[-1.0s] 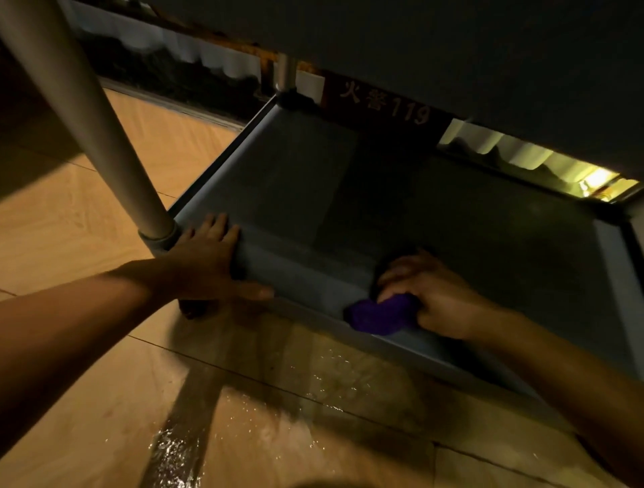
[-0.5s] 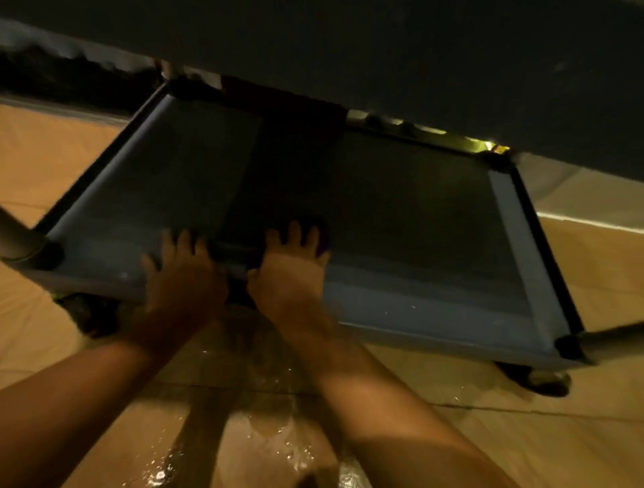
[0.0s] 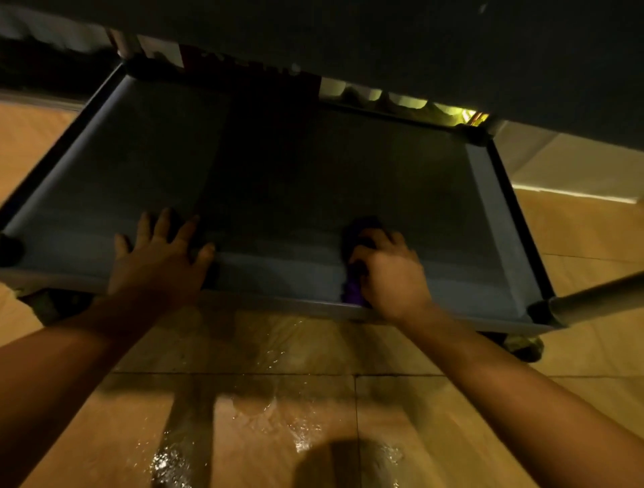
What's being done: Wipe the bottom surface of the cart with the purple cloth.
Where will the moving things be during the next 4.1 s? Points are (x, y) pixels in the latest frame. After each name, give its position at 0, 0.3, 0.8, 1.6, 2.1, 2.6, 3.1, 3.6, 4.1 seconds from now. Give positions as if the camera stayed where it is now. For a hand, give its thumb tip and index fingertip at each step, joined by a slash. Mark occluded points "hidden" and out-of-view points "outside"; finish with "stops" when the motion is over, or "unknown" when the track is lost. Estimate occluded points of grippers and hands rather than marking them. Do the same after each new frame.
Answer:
purple cloth: (356, 270) (429, 271) (434, 240) outside hidden hidden hidden hidden hidden
left hand: (208, 244)/(194, 214) (228, 248)/(208, 212) (331, 268)/(309, 234) outside unknown
right hand: (362, 277)/(353, 259) (435, 276)/(432, 260) (435, 257)/(428, 239) outside unknown

